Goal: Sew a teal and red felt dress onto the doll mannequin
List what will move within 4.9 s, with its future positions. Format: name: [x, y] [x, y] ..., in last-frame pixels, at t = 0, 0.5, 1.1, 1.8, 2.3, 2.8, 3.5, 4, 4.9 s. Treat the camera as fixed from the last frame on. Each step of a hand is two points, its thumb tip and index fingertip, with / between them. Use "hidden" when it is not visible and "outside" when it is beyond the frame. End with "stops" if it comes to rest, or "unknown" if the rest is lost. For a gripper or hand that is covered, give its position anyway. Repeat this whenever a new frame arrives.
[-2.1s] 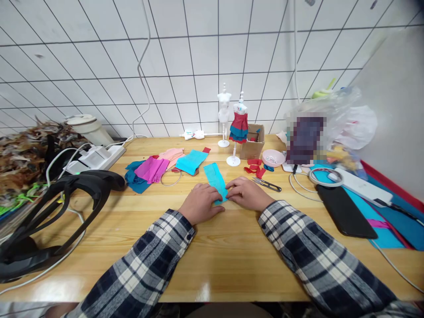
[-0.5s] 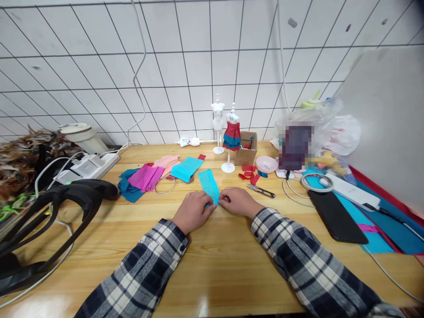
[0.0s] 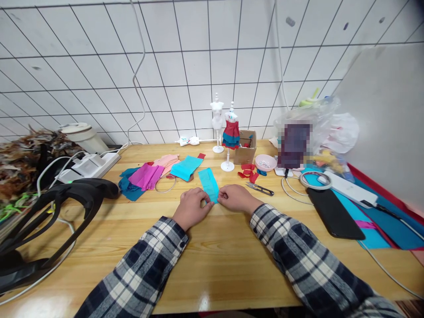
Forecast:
thin white tape roll: [166, 184] [166, 184] [166, 184] [166, 184] [166, 184] [166, 184] [166, 184] [179, 187] [212, 193]
left hand: [213, 203]/[209, 203] [211, 202]/[208, 196] [214, 205]/[220, 202] [219, 209]/[220, 207] [219, 210]/[221, 205] [213, 209]/[216, 206] [206, 199]/[208, 197] unknown
right hand: [219, 199]/[221, 201] [220, 199]/[222, 201] [222, 199]/[224, 197] [294, 156]/[294, 151] [264, 172]/[257, 170] [229, 201]/[220, 200] [228, 197]/[221, 193] [231, 194]/[225, 192] [219, 208]/[221, 193]

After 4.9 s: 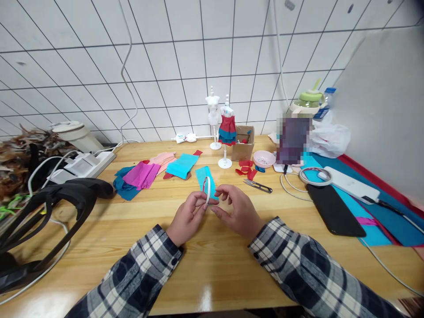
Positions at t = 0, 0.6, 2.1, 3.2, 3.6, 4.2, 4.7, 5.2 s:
thin white tape roll: [207, 193] [202, 196] [204, 199] [201, 198] [160, 184] [157, 187] stops
short white tape strip: hidden hidden hidden hidden [224, 187] [217, 196] [216, 205] [212, 207]
left hand: [207, 205]/[208, 200] [208, 210]/[214, 202] [208, 210]/[215, 201] [201, 200]/[204, 204] [167, 187]/[164, 185] [208, 200]/[208, 200] [212, 209]/[210, 206] [209, 210]/[211, 205]
right hand: [214, 208]/[216, 192] [217, 206]/[215, 200] [217, 202]/[214, 194] [214, 203]/[215, 206] [230, 189]/[228, 191] [222, 195]/[224, 198] [220, 202]/[222, 204] [216, 202]/[219, 208]

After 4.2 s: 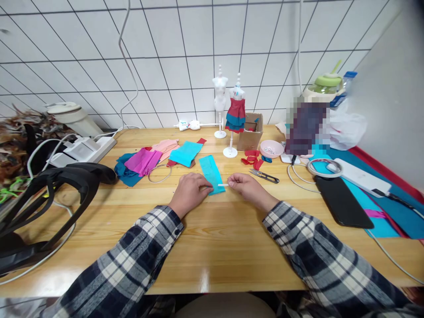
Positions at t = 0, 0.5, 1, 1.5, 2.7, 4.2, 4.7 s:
short white tape strip: [223, 185] [221, 193] [217, 195] [218, 194] [224, 193] [214, 189] hidden
left hand: [213, 188]/[213, 188] [216, 197]/[214, 194] [214, 197]/[216, 193] [216, 196]/[216, 194] [220, 207]/[224, 200] [215, 191]/[214, 190] [209, 187]/[208, 187]
right hand: [228, 184]/[230, 186] [225, 190]/[227, 193] [220, 191]/[223, 196] [222, 191]/[224, 195] [230, 186]/[232, 186] [217, 191]/[217, 189] [267, 179]/[269, 178]

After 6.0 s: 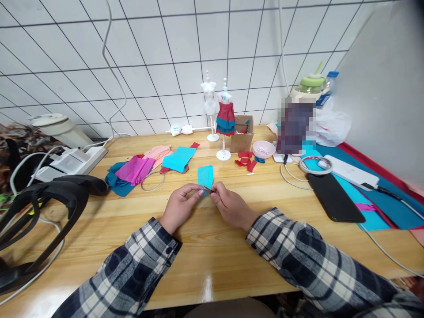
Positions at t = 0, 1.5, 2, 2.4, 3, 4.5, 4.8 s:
teal felt strip: [205, 178] [203, 180] [204, 182] [217, 181] [214, 188] stops
black thread snips: [212, 190] [219, 182] [233, 179] [246, 179] stops
left hand: [205, 191]/[206, 191] [206, 193]/[206, 192] [205, 198]/[206, 200] [206, 204]/[204, 204] [215, 200]/[214, 203] [210, 198]/[213, 204] [210, 200]/[213, 204]
right hand: [212, 195]/[211, 195] [220, 184]/[218, 185] [228, 191]/[224, 174] [219, 192]/[213, 193] [217, 190]/[218, 192] [212, 199]/[212, 200] [212, 199]/[210, 200]

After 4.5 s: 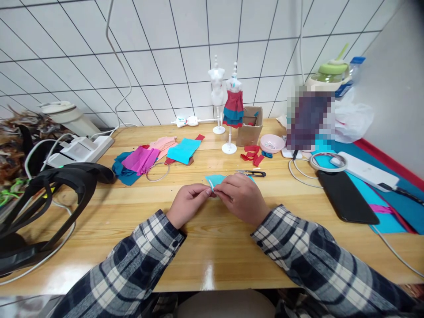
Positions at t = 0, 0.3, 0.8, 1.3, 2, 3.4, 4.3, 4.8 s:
teal felt strip: [217, 180] [217, 181] [219, 182] [243, 181] [246, 181] [246, 182] [232, 209] [229, 213]
short white tape strip: [211, 185] [210, 185] [211, 187] [209, 189] [213, 191] [212, 186] [226, 180] [242, 158]
left hand: [214, 191]/[216, 197] [214, 192]/[216, 197] [215, 193]/[216, 197] [212, 192]/[212, 197] [215, 193]/[215, 198] [214, 193]/[215, 198] [211, 198]/[211, 203] [198, 195]/[201, 195]
right hand: [216, 191]/[216, 192] [216, 192]/[214, 192] [216, 190]/[214, 191] [214, 193]/[210, 193] [217, 191]/[216, 192] [215, 193]/[213, 193] [232, 180]/[231, 180] [248, 161]/[249, 161]

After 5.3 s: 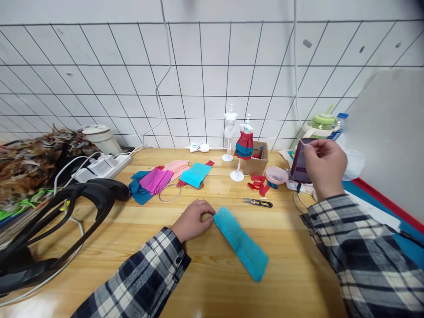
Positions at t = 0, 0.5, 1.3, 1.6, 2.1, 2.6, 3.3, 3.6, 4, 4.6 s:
short white tape strip: [255, 184] [258, 181] [258, 176] [258, 177] [263, 159] [260, 144] hidden hidden hidden hidden
left hand: [211, 218]/[216, 218] [214, 218]/[216, 217] [215, 217]/[217, 217] [215, 216]/[217, 216] [215, 216]/[217, 216] [215, 216]/[217, 216] [218, 218]/[220, 215] [221, 214]/[222, 211] [218, 212]/[218, 212] [218, 211]/[219, 211]

